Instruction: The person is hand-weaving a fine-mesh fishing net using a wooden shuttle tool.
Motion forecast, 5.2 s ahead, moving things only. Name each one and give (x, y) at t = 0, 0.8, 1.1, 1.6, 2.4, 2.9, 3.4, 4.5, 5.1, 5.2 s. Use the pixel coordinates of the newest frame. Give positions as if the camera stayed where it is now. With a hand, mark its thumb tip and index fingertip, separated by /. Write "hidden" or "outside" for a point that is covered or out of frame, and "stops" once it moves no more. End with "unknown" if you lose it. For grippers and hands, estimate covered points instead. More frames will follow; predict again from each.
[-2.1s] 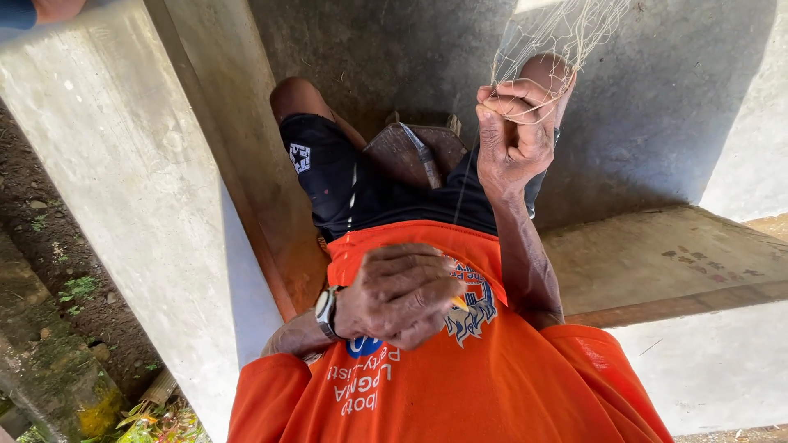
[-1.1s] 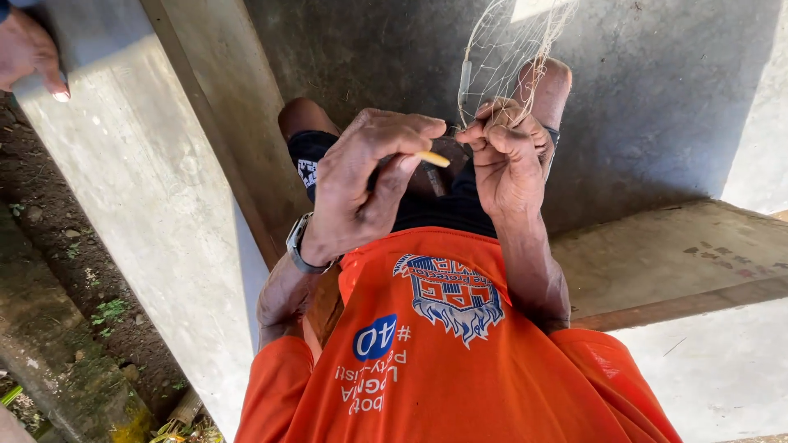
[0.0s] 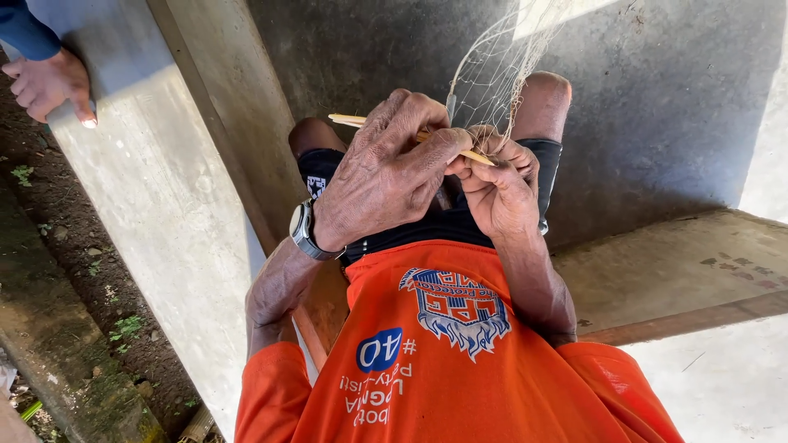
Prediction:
wooden netting shuttle: (419, 135) (424, 142) (441, 148) (450, 158) (406, 226) (447, 260) (402, 183) (465, 280) (402, 147) (407, 149)
fine-mesh fishing net: (505, 68) (483, 76) (491, 78) (489, 84) (502, 95) (541, 85) (554, 83) (520, 105) (517, 100) (511, 100)
left hand: (442, 142)/(459, 141) (483, 169)/(471, 146) (472, 166)/(491, 148) (459, 182)/(485, 148) (404, 234)/(413, 217) (453, 264)/(466, 239) (450, 185)/(454, 184) (487, 291)/(495, 287) (430, 149)/(457, 149) (445, 160)/(463, 156)
right hand: (475, 163)/(474, 157) (476, 169)/(462, 142) (484, 168)/(480, 157) (475, 167)/(460, 151) (470, 148)/(469, 146) (491, 154)/(503, 143) (529, 164)/(521, 158) (530, 150)/(509, 152) (519, 155)/(499, 160) (517, 155)/(500, 164)

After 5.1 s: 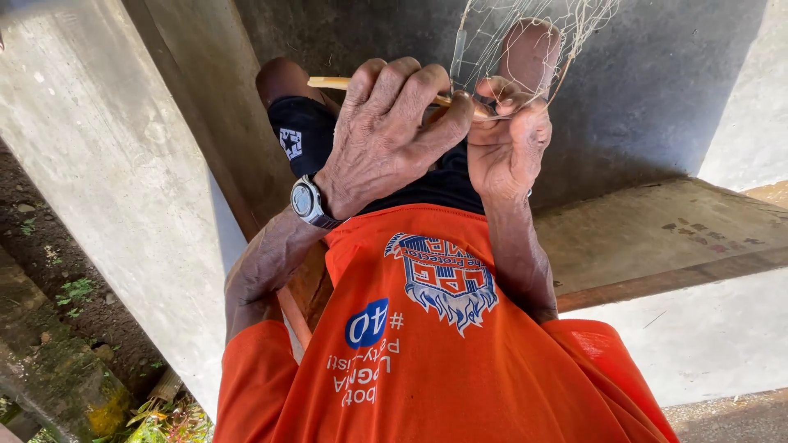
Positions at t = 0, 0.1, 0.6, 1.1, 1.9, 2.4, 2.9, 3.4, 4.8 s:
wooden netting shuttle: (400, 94) (406, 95) (444, 108) (461, 294) (477, 130) (478, 240) (494, 259) (476, 250) (477, 136)
fine-mesh fishing net: (529, 43) (523, 43) (509, 44) (548, 49) (538, 60) (537, 63) (560, 68) (579, 71) (548, 74)
left hand: (433, 97)/(464, 99) (449, 111)/(470, 107) (487, 189)/(503, 183) (483, 312)/(493, 330) (524, 152)/(551, 146) (496, 285)/(521, 281) (525, 287)/(527, 284) (521, 258)/(526, 261) (510, 149)/(537, 139)
right hand: (526, 110)/(503, 115) (524, 110)/(503, 119) (520, 122)/(496, 126) (492, 138)/(523, 118) (480, 155)/(516, 143) (491, 170)/(533, 138) (495, 169)/(523, 143) (531, 147)/(537, 140) (526, 157)/(515, 151)

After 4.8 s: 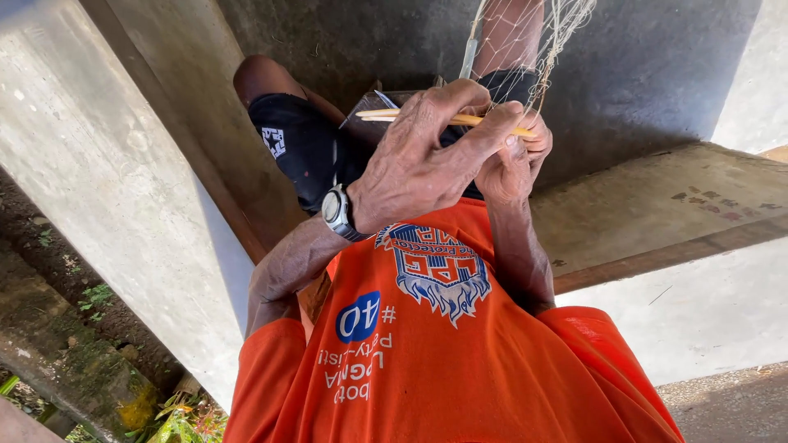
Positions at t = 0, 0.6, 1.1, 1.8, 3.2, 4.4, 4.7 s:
wooden netting shuttle: (449, 119) (453, 220) (512, 276) (421, 135) (419, 118) (426, 232) (443, 187)
fine-mesh fishing net: (527, 47) (534, 55) (563, 52) hidden (510, 38) (544, 43) (547, 37)
left hand: (486, 130)/(510, 118) (455, 217)/(459, 213) (493, 273)/(517, 269) (417, 129)/(424, 95) (396, 119)/(420, 102) (418, 210)/(438, 195) (436, 188)/(439, 163)
right hand: (509, 137)/(499, 131) (523, 123)/(508, 119) (494, 150)/(519, 127) (516, 8)/(514, 51) (510, 89)/(492, 101) (495, 95)/(505, 90) (534, 95)/(508, 102)

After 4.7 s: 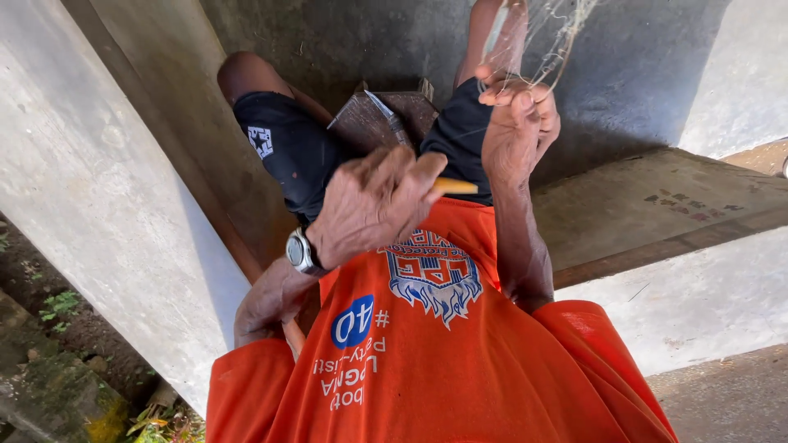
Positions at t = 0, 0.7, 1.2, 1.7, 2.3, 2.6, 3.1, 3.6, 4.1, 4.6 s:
wooden netting shuttle: (441, 186) (432, 75) (425, 67) (445, 95) (473, 117) (468, 201) (428, 195) (373, 134) (397, 131) (397, 131)
fine-mesh fishing net: (539, 39) (521, 48) (517, 49) (503, 47) (490, 43) (514, 44) (518, 42) (543, 42) (572, 92) (533, 97)
small knife: (392, 119) (392, 119) (392, 119) (392, 119) (392, 119) (392, 119) (392, 119) (392, 119) (392, 119) (355, 107)
left hand: (434, 186)/(437, 162) (442, 73)/(460, 73) (451, 71)/(458, 68) (440, 97)/(467, 97) (487, 122)/(505, 109) (449, 182)/(453, 176) (418, 173)/(431, 158) (395, 137)/(408, 125) (430, 133)/(422, 118) (394, 124)/(380, 121)
right hand: (527, 96)/(501, 102) (504, 119)/(485, 130) (513, 118)/(490, 129) (503, 116)/(484, 126) (486, 113)/(463, 120) (511, 101)/(494, 111) (490, 107)/(483, 104) (518, 100)/(511, 93) (546, 160)/(541, 160) (507, 188)/(490, 175)

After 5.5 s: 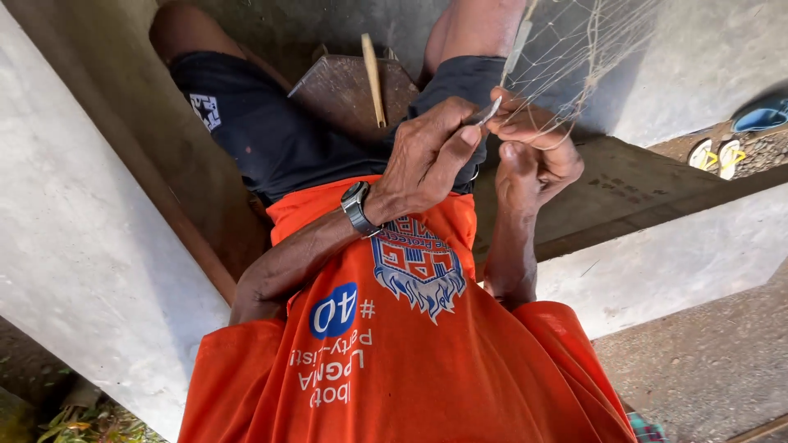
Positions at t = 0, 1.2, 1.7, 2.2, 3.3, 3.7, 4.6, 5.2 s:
fine-mesh fishing net: (579, 55) (576, 85) (582, 79) (581, 75) outside outside outside outside
small knife: (480, 118) (515, 179) (436, 254) (375, 198) (362, 129) (358, 106) stops
left hand: (469, 125)/(483, 136) (486, 166)/(476, 207) (431, 249)/(394, 254) (378, 210)/(369, 218) (357, 92)/(348, 65) outside outside outside
right hand: (507, 141)/(501, 130) (500, 179)/(493, 173) (545, 154)/(541, 149) (554, 127)/(549, 121) (480, 64)/(463, 59) (469, 34)/(436, 68) outside (493, 9)/outside

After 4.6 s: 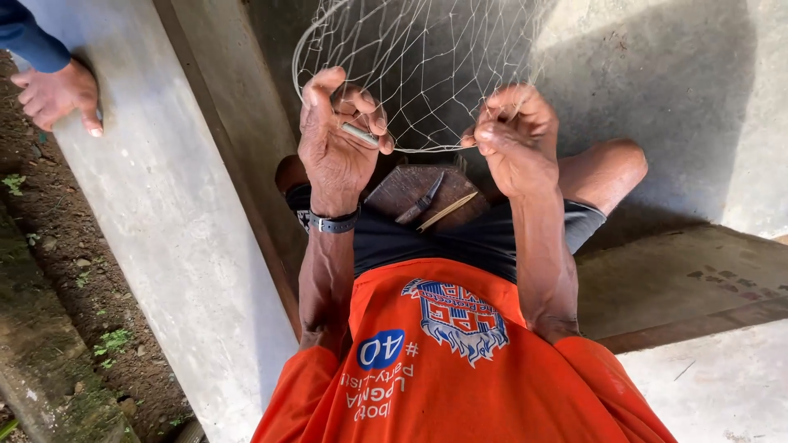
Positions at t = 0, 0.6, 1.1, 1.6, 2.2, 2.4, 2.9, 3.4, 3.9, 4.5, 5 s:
fine-mesh fishing net: (425, 68) (422, 57) (417, 15) (416, 96) (431, 111) (430, 112) (415, 98) (517, 90) (525, 84) (529, 96) (529, 107)
small knife: (422, 202) (422, 202) (422, 202) (422, 202) (422, 202) (422, 202) (422, 202) (435, 185) (401, 172) (474, 154) (482, 163)
left hand: (317, 96)/(342, 76) (310, 130)/(332, 106) (311, 144)/(327, 121) (286, 114)/(304, 95) (321, 96)/(333, 79) (315, 97)/(334, 88) (306, 89)/(327, 81) (436, 197)/(426, 189) (408, 179)/(413, 176) (481, 165)/(465, 160) (473, 165)/(477, 190)
right hand: (479, 128)/(491, 103) (500, 137)/(509, 118) (530, 133)/(544, 117) (521, 130)/(531, 117) (495, 146)/(511, 125) (489, 141)/(510, 133) (484, 134)/(481, 124) (498, 135)/(499, 127) (508, 140)/(507, 127) (501, 151)/(496, 149) (491, 160)/(486, 159)

